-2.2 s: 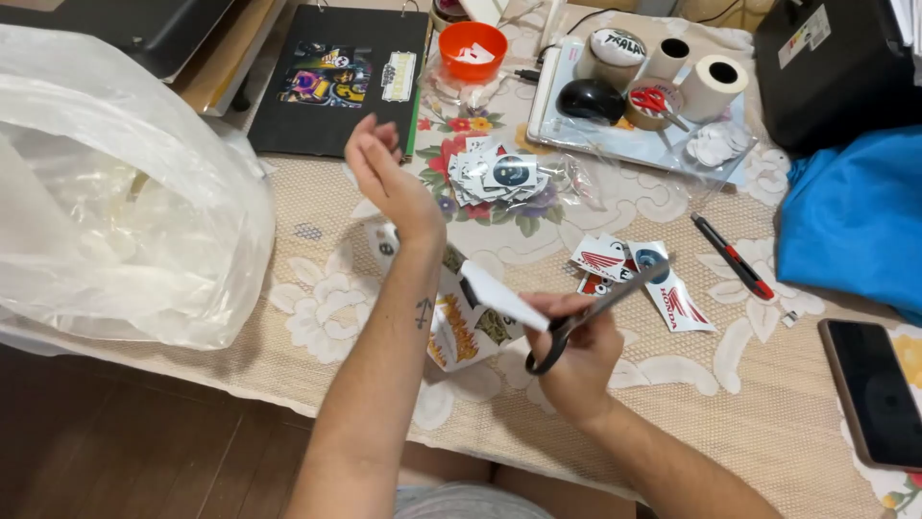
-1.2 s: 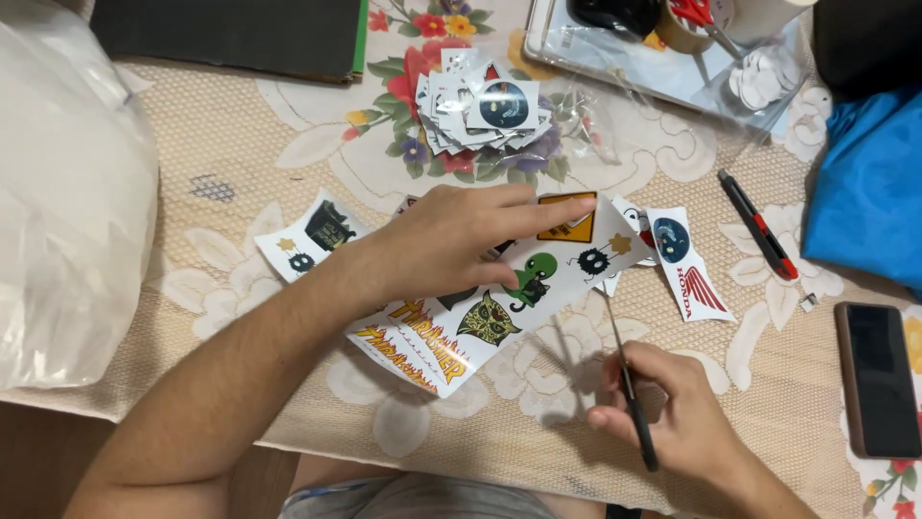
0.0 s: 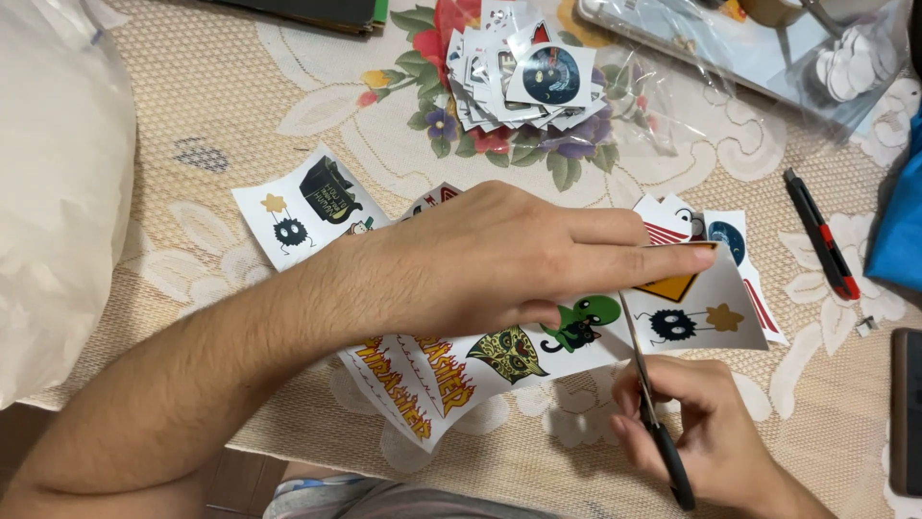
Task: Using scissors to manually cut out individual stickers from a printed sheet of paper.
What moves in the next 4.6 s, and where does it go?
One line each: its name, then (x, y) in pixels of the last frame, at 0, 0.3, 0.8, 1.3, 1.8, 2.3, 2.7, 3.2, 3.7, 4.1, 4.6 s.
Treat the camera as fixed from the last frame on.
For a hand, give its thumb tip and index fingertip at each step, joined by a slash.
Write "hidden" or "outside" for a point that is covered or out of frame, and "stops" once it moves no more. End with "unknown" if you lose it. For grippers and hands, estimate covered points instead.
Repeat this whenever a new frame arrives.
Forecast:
black-handled scissors: (645, 396) (643, 394) (644, 395) (642, 396) (643, 405) (652, 423) (666, 437) (668, 433) (668, 425) (661, 417) (660, 416)
large printed sticker sheet: (461, 343) (467, 343) (473, 347) (476, 352) (479, 356) (476, 363) (470, 377) (473, 377) (487, 360) (488, 356) (495, 355)
Adventure Zone and soot sprite sticker cutout: (691, 300) (690, 301) (689, 309) (688, 320) (682, 336) (678, 354) (667, 376) (669, 370) (682, 352) (685, 354) (701, 346)
left hand: (540, 306)/(702, 258) (539, 313)/(702, 258) (545, 335)/(703, 268) (542, 336)/(700, 287) (551, 341)/(698, 305) (549, 345)/(692, 327) (555, 363)/(692, 353) (552, 358)/(693, 351) (571, 342)/(677, 314) (577, 352)/(681, 316) (585, 340)/(692, 304)
right hand: (610, 415)/(637, 427) (606, 419)/(626, 431) (608, 413)/(630, 427) (606, 415)/(632, 433) (611, 425)/(618, 433) (631, 457)/(619, 431) (653, 462)/(658, 430) (652, 456)/(654, 445) (650, 455)/(649, 435) (641, 445)/(635, 440) (630, 443)/(639, 456)

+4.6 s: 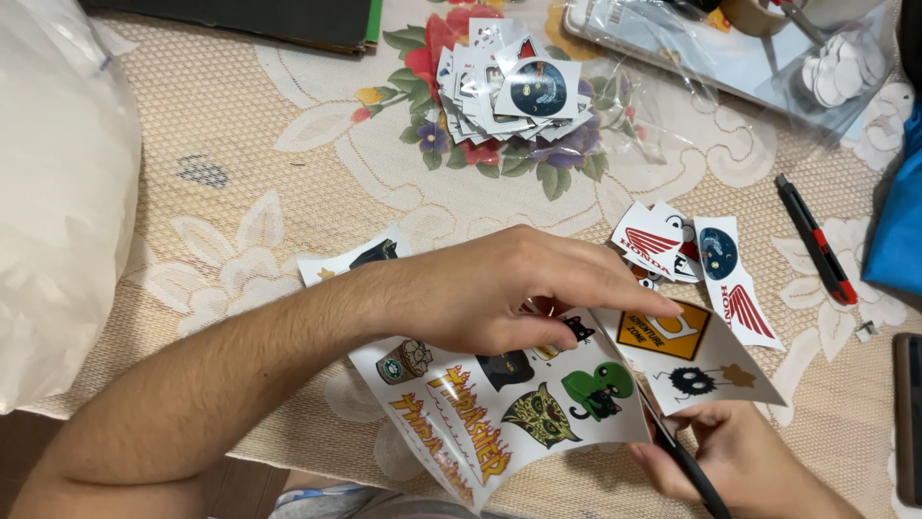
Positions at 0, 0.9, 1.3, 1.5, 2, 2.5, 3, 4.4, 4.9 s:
black-handled scissors: (658, 425) (636, 390) (673, 319) (754, 306) (838, 261) outside (709, 362) (823, 391) (810, 373)
large printed sticker sheet: (483, 363) (489, 359) (505, 270) (535, 247) (421, 292) stops
Adventure Zone and soot sprite sticker cutout: (683, 353) (693, 321) (646, 128) (663, 114) (791, 194) outside outside outside outside
left hand: (572, 349)/(671, 311) (573, 333)/(671, 280) (573, 233)/(611, 110) (610, 200)/(625, 90) (856, 183)/(887, 57) outside/(874, 306) (918, 245)/(889, 235) outside/(874, 362) outside/(906, 382)
right hand: (628, 453)/(637, 466) (599, 420)/(599, 381) (629, 334)/(641, 346) (702, 304)/(709, 309) (715, 265)/(830, 219) (920, 300)/outside (623, 402)/(649, 333) (719, 432)/(733, 426) (708, 402)/(733, 418)

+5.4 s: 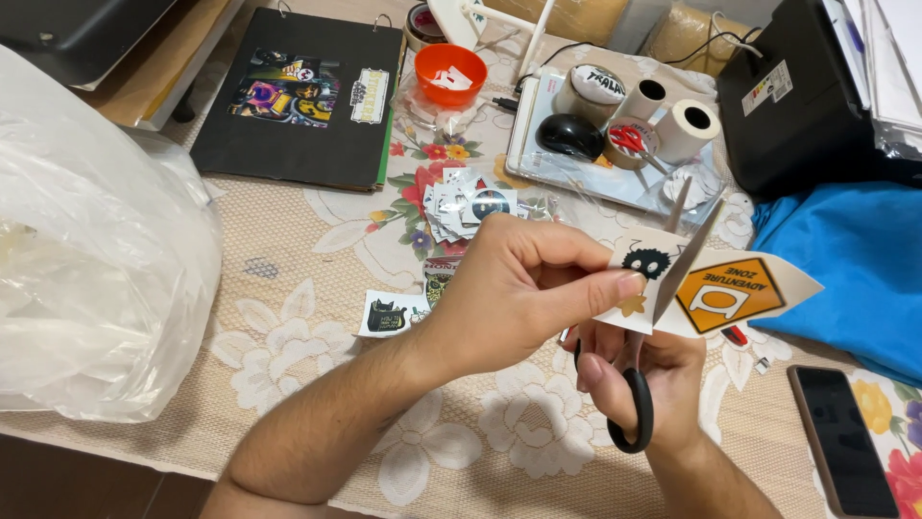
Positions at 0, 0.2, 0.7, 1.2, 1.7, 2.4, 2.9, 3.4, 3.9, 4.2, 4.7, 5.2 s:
black-handled scissors: (637, 339) (635, 339) (631, 345) (629, 344) (623, 344) (618, 423) (642, 411) (683, 356) (714, 361) (746, 370) (649, 401) (671, 396)
Adventure Zone and soot sprite sticker cutout: (706, 288) (703, 283) (685, 290) (688, 289) (690, 273) (613, 349) (597, 306) (595, 288) (606, 288) stops
red Honda wing sticker cutout: (665, 353) (665, 353) (665, 353) (665, 353) (665, 353) (665, 353) (665, 353) (651, 352) (673, 357) (676, 346) (761, 284) (781, 331)
round dark blue sticker cutout: (633, 309) (633, 309) (633, 309) (633, 309) (633, 309) (633, 309) (633, 309) (626, 308) (641, 330) (618, 322) (648, 292) (669, 326)
left hand: (638, 284)/(616, 308) (632, 290)/(642, 271) (621, 248)/(609, 266) (622, 251)/(605, 270) (619, 243)/(599, 261) (573, 349)/(615, 319) (561, 312)/(599, 289) (582, 301)/(591, 286) (663, 327)/(653, 239) (630, 330)/(639, 327) (667, 291)/(646, 296) (686, 322)/(661, 329)
right hand: (582, 360)/(599, 373) (581, 356)/(594, 371) (583, 364)/(572, 328) (580, 354)/(571, 333) (578, 343)/(576, 359) (586, 425)/(598, 426) (618, 429)/(623, 424) (646, 372)/(694, 381) (687, 379)/(706, 378) (696, 336)/(729, 333) (597, 422)/(623, 391) (620, 417)/(642, 400)

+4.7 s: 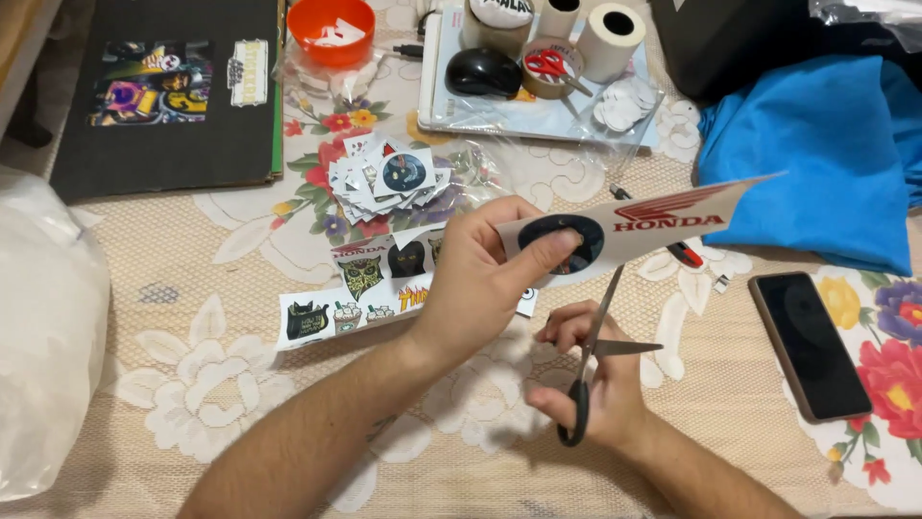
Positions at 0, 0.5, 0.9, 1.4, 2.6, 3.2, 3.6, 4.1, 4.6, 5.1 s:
black-handled scissors: (588, 358) (609, 348) (611, 350) (614, 346) (620, 353) (603, 314) (610, 302) (594, 295) (526, 265) (593, 253)
large printed sticker sheet: (392, 277) (392, 277) (392, 277) (392, 277) (392, 277) (392, 277) (392, 277) (401, 274) (394, 291) (462, 234)
red Honda wing sticker cutout: (670, 212) (695, 264) (696, 256) (687, 277) (663, 319) (632, 254) (562, 320) stops
round dark blue sticker cutout: (560, 242) (587, 276) (585, 276) (581, 287) (569, 286) (556, 247) (537, 243) (527, 269) hidden hidden
left hand: (575, 239)/(557, 249) (602, 270)/(578, 283) (601, 270)/(579, 284) (604, 269)/(590, 286) (602, 273)/(583, 285) (573, 239)/(554, 224) (530, 238)/(532, 200) (409, 330)/(413, 312) (385, 338)/(378, 348) (455, 416)/(371, 280)
right hand: (533, 392)/(562, 351) (556, 383)/(585, 356) (558, 372)/(593, 359) (564, 374)/(595, 362) (570, 381)/(594, 365) (559, 343)/(586, 346) (564, 314)/(586, 321) (547, 307)/(566, 293) (495, 289)/(506, 271) (527, 257)/(557, 268)

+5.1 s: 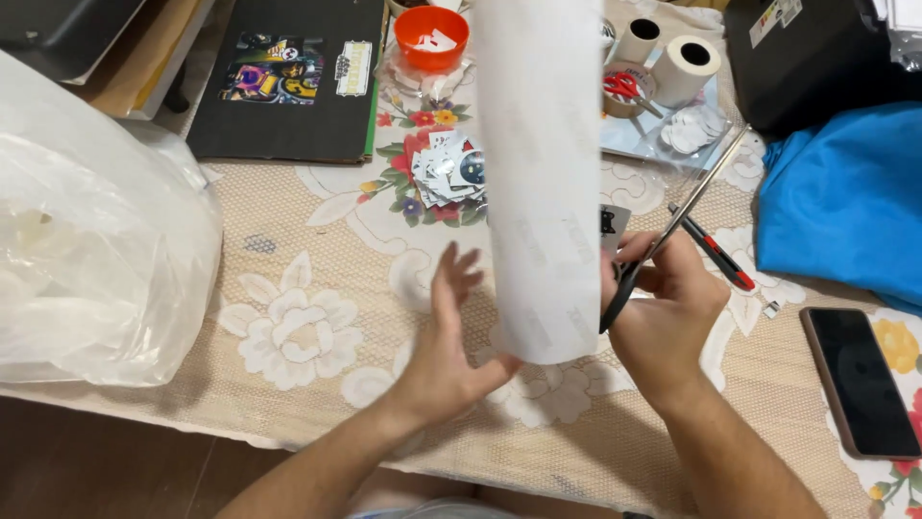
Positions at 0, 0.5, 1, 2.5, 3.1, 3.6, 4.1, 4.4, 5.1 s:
black-handled scissors: (655, 248) (669, 247) (704, 248) (573, 343) (570, 326) (579, 380) (576, 323) (573, 315) (596, 310)
large printed sticker sheet: (550, 209) (513, 189) (555, 168) (506, 138) (480, 139) (513, 144) (487, 144) (482, 143) (516, 152)
left hand: (515, 373)/(453, 249) (526, 258)/(504, 314) (513, 264)/(512, 279) (530, 257)/(518, 271) (517, 267)/(480, 293) (532, 270)/(493, 296) (546, 263)/(533, 286) (548, 259)/(518, 305) (564, 295)/(562, 273)
right hand: (593, 246)/(621, 258) (598, 240)/(629, 247) (630, 241)/(667, 244) (518, 351)/(526, 307) (511, 353)/(522, 311) (524, 345)/(544, 326) (551, 297)/(543, 320) (538, 302)/(563, 332) (556, 289)/(563, 274)

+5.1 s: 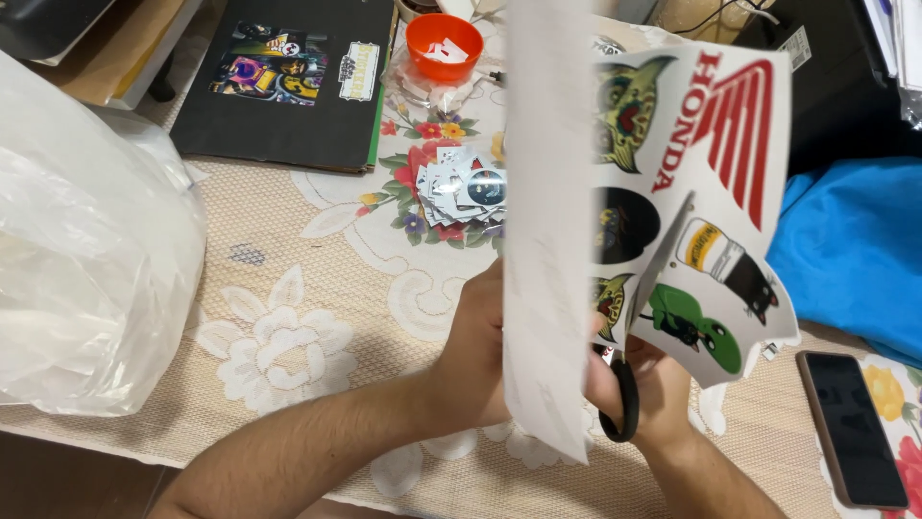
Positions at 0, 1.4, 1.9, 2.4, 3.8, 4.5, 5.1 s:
black-handled scissors: (617, 353) (616, 350) (636, 339) (635, 337) (632, 304) (648, 298) (647, 300)
large printed sticker sheet: (612, 219) (615, 219) (626, 225) (622, 227) (582, 164) (611, 203) (600, 215)
left hand: (602, 348)/(598, 322) (589, 324)/(553, 319) (569, 299)/(559, 317) (575, 296)/(567, 318) (536, 235)/(506, 260) (563, 277)/(555, 280) (570, 286)/(575, 270)
right hand: (573, 326)/(583, 312) (595, 314)/(588, 314) (585, 346)/(607, 297) (594, 345)/(612, 297) (607, 346)/(600, 244) (618, 362)/(616, 301) (618, 375)/(621, 301)

